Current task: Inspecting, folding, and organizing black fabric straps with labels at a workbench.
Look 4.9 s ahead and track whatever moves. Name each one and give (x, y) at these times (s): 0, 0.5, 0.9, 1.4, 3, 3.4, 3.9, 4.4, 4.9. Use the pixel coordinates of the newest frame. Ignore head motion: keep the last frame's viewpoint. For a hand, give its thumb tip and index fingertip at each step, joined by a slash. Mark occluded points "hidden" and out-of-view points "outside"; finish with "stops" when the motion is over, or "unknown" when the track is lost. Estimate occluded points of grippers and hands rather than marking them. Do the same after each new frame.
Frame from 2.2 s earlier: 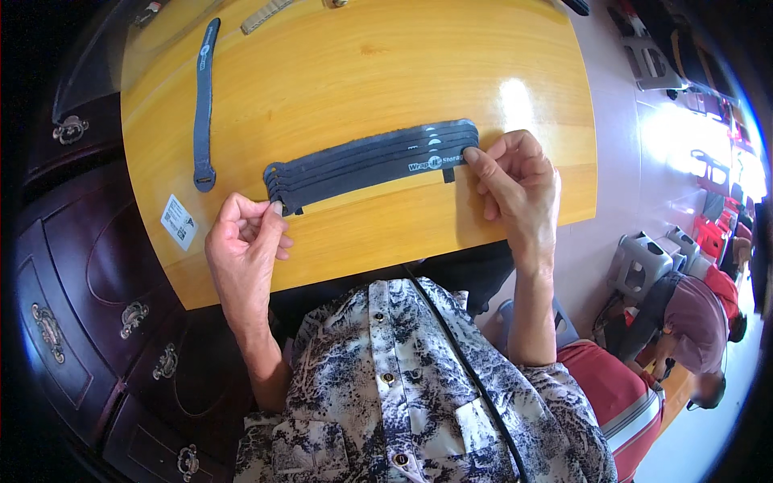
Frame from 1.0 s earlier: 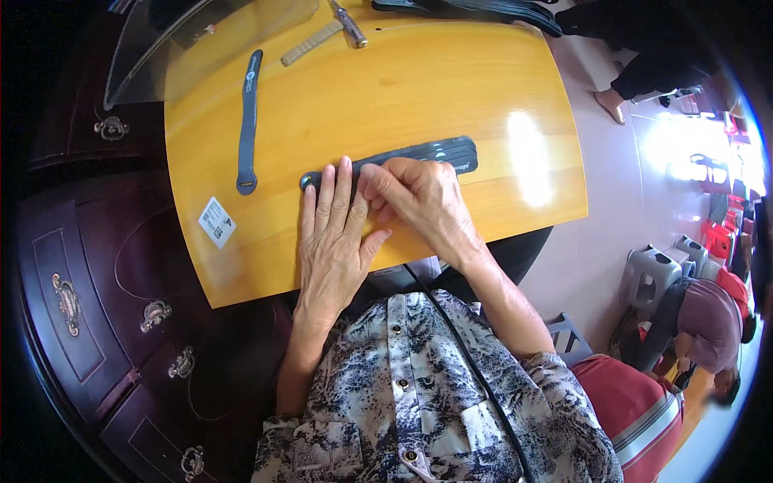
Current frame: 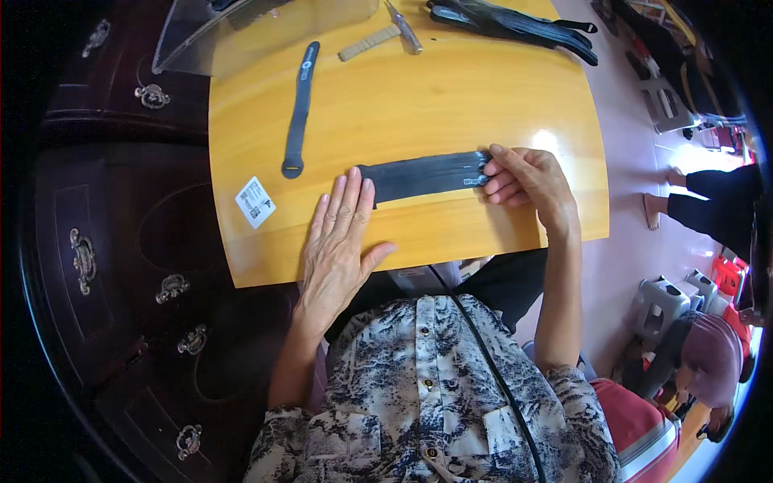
black strap with white logo: (300, 110) (300, 110) (299, 119) (273, 173) (285, 208) (322, 183) (309, 187) stops
left hand: (389, 243)/(369, 181) (322, 195)/(307, 164) (314, 180)/(291, 165) (311, 235)/(298, 222) (349, 252)/(335, 240) (338, 263)/(332, 249) (338, 259)/(335, 248) (339, 252)/(335, 241) (331, 250)/(326, 239)
right hand: (499, 143)/(492, 171) (497, 141)/(492, 169) (387, 181)/(400, 197) (323, 228)/(325, 215) (357, 245)/(358, 239) (347, 261)/(350, 251) (354, 255)/(355, 244) (351, 251)/(355, 243) (352, 248)/(347, 236)

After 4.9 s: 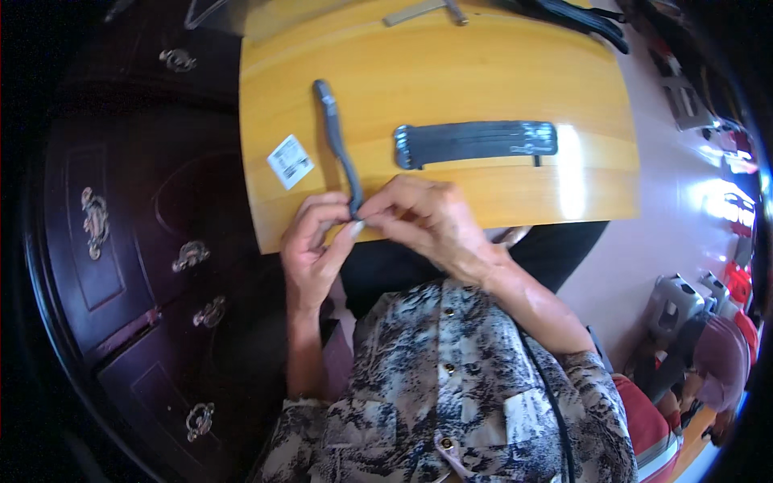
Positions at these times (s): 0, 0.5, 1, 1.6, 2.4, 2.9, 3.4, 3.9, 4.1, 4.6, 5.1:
black strap with white logo: (337, 146) (341, 143) (348, 142) (346, 153) (339, 144) (340, 143) (331, 147) (342, 136) (339, 137) (345, 132) (334, 129)
left hand: (353, 227)/(348, 214) (359, 221)/(353, 211) (357, 222)/(351, 212) (347, 239)/(343, 230) (331, 232)/(331, 222) (328, 231)/(325, 218) (326, 237)/(323, 222) (351, 216)/(344, 201) (349, 219)/(341, 205) (342, 208)/(334, 197) (340, 200)/(329, 194)
right hand: (377, 223)/(371, 210) (383, 218)/(380, 206) (385, 220)/(378, 208) (375, 242)/(371, 228) (354, 226)/(358, 216) (348, 230)/(351, 215) (344, 234)/(350, 223) (356, 210)/(365, 202) (357, 216)/(366, 207) (351, 205)/(358, 197) (347, 197)/(364, 189)

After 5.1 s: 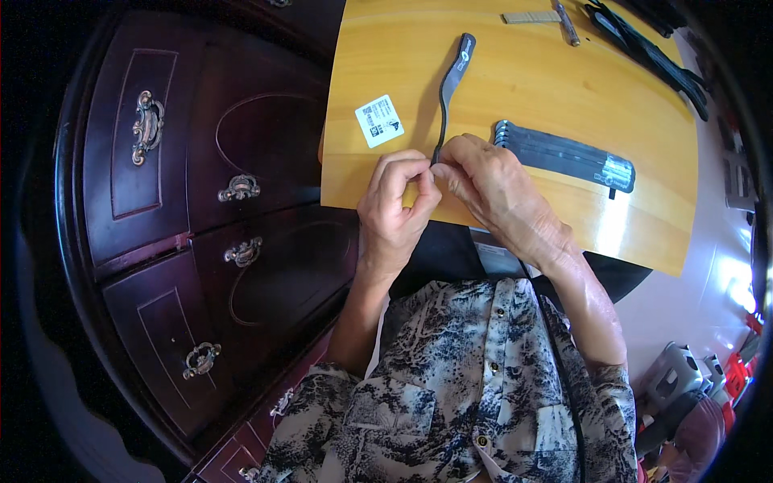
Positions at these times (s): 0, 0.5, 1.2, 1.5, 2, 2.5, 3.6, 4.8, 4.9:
black strap with white logo: (444, 103) (440, 110) (454, 116) (452, 115) (424, 147) (463, 127) (448, 104) (590, 36) (666, 45)
plain black strap with slot: hidden hidden hidden hidden (425, 146) (460, 132) (450, 107) (503, 175) (513, 211)
left hand: (427, 173)/(422, 164) (451, 187)/(447, 168) (445, 183)/(438, 178) (456, 185)/(441, 179) (391, 161)/(412, 181) (445, 176)/(441, 170) (428, 179)/(455, 155) (448, 265)/(461, 263) (411, 289)/(429, 289)
right hand: (442, 171)/(458, 169) (454, 180)/(469, 180) (456, 192)/(478, 194) (454, 201)/(475, 200) (492, 191)/(493, 209) (467, 206)/(488, 215) (459, 189)/(469, 204) unknown

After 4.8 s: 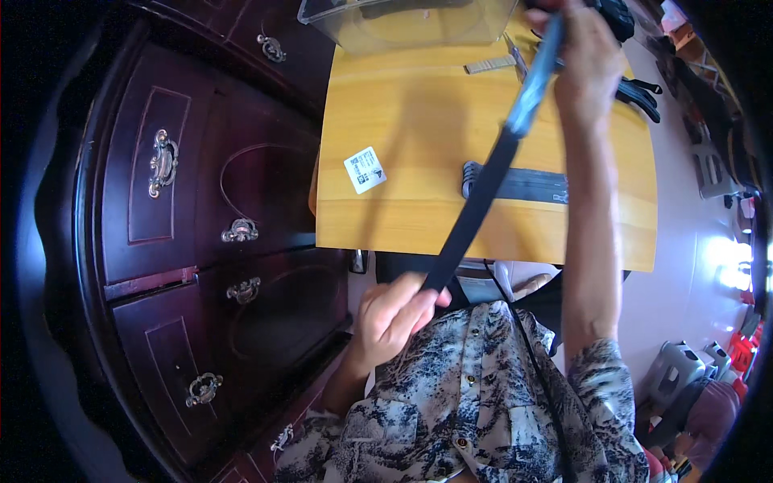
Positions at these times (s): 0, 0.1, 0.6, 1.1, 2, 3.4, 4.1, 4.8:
black strap with white logo: (534, 82) (617, 66) (561, 175) (516, 211) (509, 218) (513, 226) (511, 230) (510, 232)
plain black strap with slot: (473, 211) (486, 242) (406, 126) (419, 125) (396, 139) stops
left hand: (427, 291)/(439, 288) (397, 313)/(413, 313) (405, 153)/(415, 154) (404, 151)/(400, 134) (438, 195)/(449, 201) (440, 220)/(437, 215) (437, 225)/(434, 223) (438, 233)/(433, 228)

